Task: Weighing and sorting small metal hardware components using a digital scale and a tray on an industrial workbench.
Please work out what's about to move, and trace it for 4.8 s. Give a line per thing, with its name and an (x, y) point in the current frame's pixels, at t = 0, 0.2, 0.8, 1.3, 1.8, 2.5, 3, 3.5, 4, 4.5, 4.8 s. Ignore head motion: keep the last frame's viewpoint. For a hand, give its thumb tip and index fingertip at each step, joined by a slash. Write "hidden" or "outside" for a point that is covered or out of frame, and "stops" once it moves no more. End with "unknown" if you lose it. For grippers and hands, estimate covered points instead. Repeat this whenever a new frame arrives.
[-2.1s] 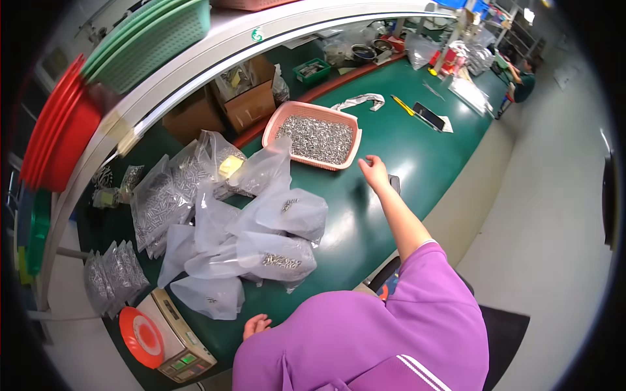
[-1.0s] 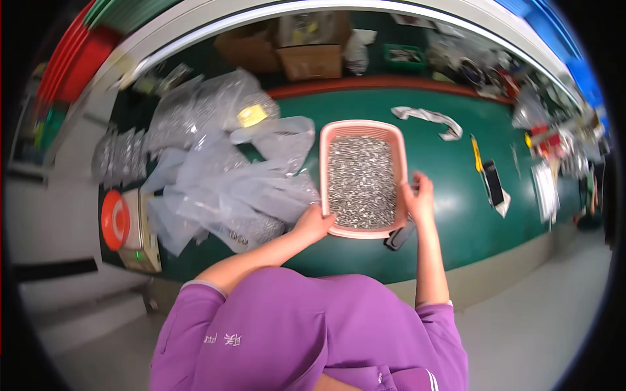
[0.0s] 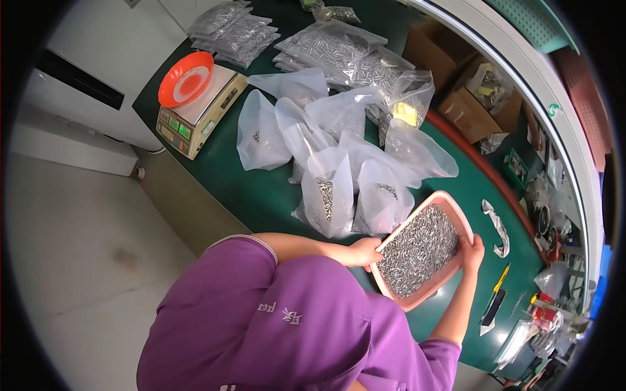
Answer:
pink plastic basket of metal parts: (421, 251) (422, 266) (311, 280) (261, 201) (244, 190) stops
handful of small metal parts: hidden hidden hidden hidden hidden (257, 191) (266, 211) (267, 212) (270, 209) (269, 205) (270, 204)
left hand: (383, 257)/(381, 254) (379, 263)/(381, 260) (273, 244)/(275, 237) (247, 149)/(250, 142) (215, 146)/(218, 131) (179, 173)/(181, 165) (178, 163)/(174, 163) (187, 175)/(183, 175) (180, 166)/(176, 165) (182, 165)/(178, 162) (178, 157)/(176, 155)
right hand: (463, 238)/(465, 236) (463, 276)/(466, 276) (349, 319)/(356, 320) (270, 250)/(279, 251) (253, 230)/(269, 217) (253, 185)/(262, 186) (274, 198)/(271, 193) (281, 200)/(268, 201) (281, 196)/(269, 199) (280, 192)/(268, 196) (280, 191)/(269, 194)

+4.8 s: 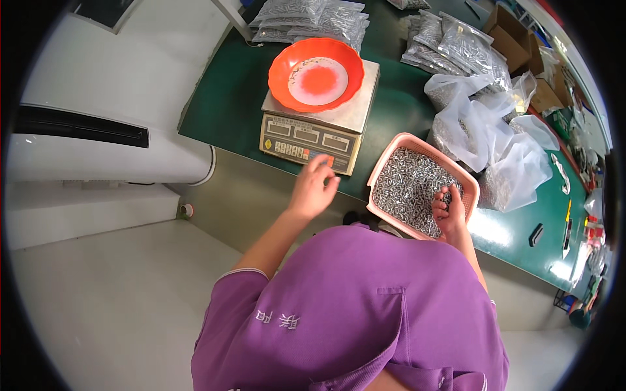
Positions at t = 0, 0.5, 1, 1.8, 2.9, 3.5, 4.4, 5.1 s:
pink plastic basket of metal parts: (422, 189) (422, 189) (422, 189) (422, 189) (421, 193) (422, 191) (280, 220) (204, 151)
handful of small metal parts: (447, 199) (445, 197) (422, 203) (425, 202) hidden hidden hidden hidden
left hand: (336, 178)/(330, 177) (439, 184)/(443, 194) (424, 186)/(433, 189) (437, 190)/(437, 198) (416, 186)/(412, 178) (384, 173)/(376, 165) (241, 224)/(241, 220) (175, 180)/(181, 180)
right hand: (451, 185)/(445, 190) (460, 182)/(448, 186) (427, 205)/(429, 196) (437, 191)/(424, 182) (458, 207)/(467, 198) (452, 224)/(464, 220) (324, 239)/(335, 225) (231, 116)/(233, 106)

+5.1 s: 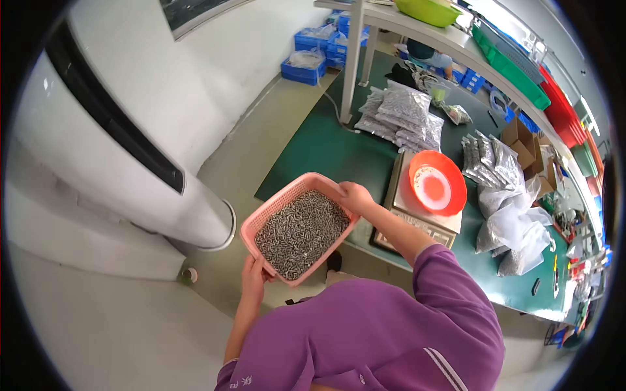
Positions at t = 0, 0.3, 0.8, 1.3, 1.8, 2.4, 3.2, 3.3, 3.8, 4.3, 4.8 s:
pink plastic basket of metal parts: (299, 229) (321, 181) (329, 174) (329, 174) (333, 173) (339, 176) stops
handful of small metal parts: hidden hidden hidden (330, 179) (317, 179) (331, 183) (330, 192) (330, 191) (330, 189) (336, 190) (327, 185)
left hand: (260, 255)/(265, 256) (297, 217)/(300, 216) (333, 195)/(336, 174) (336, 182)/(330, 180) (322, 166)/(328, 173) (339, 172)/(342, 180) (338, 179)/(341, 185) (338, 179)/(342, 184) (340, 182)/(345, 185) (347, 178)/(353, 184) (338, 175)/(343, 179)
right hand: (340, 200)/(339, 190) (353, 162)/(352, 145) (386, 214)/(383, 205) (371, 228)/(373, 220) (355, 209)/(361, 207) (359, 188)/(350, 185) (345, 184)/(342, 169) (347, 183)/(345, 168) (421, 174)/(414, 169) (369, 182)/(351, 175) (361, 183)/(359, 174)

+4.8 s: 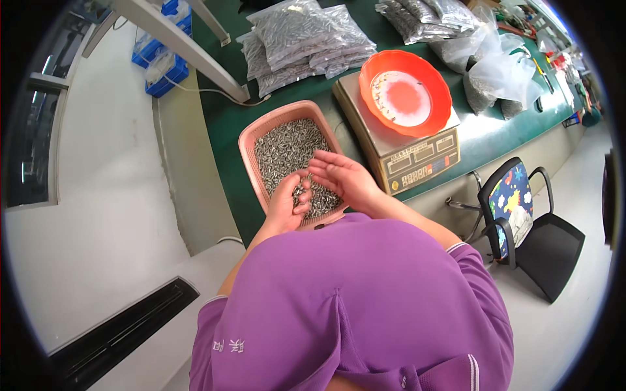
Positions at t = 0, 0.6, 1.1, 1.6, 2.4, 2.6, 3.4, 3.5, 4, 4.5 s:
handful of small metal parts: (297, 195) (306, 193) (303, 191) (307, 194) (305, 194) (308, 194) (301, 201) (304, 207) (300, 197) (311, 199)
left hand: (297, 176)/(305, 174) (303, 174)/(314, 177) (302, 179)/(311, 171) (306, 177)/(315, 170) (303, 176)/(314, 173) (306, 175)/(317, 172) (296, 178)/(305, 178) (299, 180)/(308, 179) (299, 178)/(309, 178) (309, 173)/(323, 187)
right hand: (328, 166)/(316, 155) (328, 168)/(316, 158) (375, 129)/(364, 113) (334, 160)/(310, 163) (356, 131)/(347, 120) (329, 159)/(307, 164) (310, 199)/(293, 185) (312, 206)/(291, 192) (396, 107)/(394, 91) (328, 158)/(301, 168)

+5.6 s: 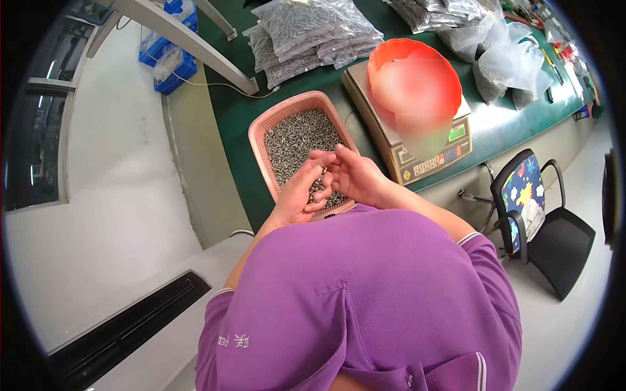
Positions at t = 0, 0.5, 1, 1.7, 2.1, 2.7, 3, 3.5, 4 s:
handful of small metal parts: (317, 186) (314, 187) (300, 186) (308, 187) (312, 189) (311, 189) (308, 185) (314, 187) (312, 188)
left hand: (318, 166)/(331, 161) (315, 167)/(328, 161) (299, 166)/(307, 165) (309, 172)/(320, 165) (312, 169)/(326, 158) (311, 173)/(324, 155) (307, 171)/(320, 164) (315, 170)/(327, 161) (312, 168)/(325, 160)
right hand: (339, 147)/(312, 155) (340, 150)/(314, 154) (327, 167)/(314, 153) (401, 93)/(397, 78) (336, 148)/(310, 155) (336, 153)/(312, 156) (354, 136)/(346, 121) (343, 141)/(324, 142) (338, 150)/(315, 153)

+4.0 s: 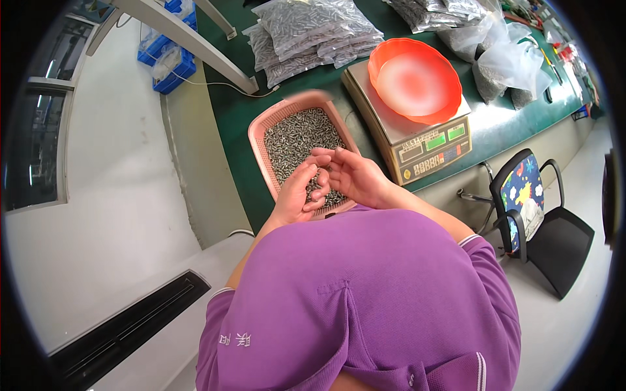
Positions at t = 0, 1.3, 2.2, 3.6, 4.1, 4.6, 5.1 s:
right hand: (339, 149)/(316, 151) (347, 137)/(336, 125) (337, 146)/(310, 155) (338, 146)/(311, 154) (399, 89)/(396, 73) (334, 147)/(309, 156) (341, 144)/(328, 138)

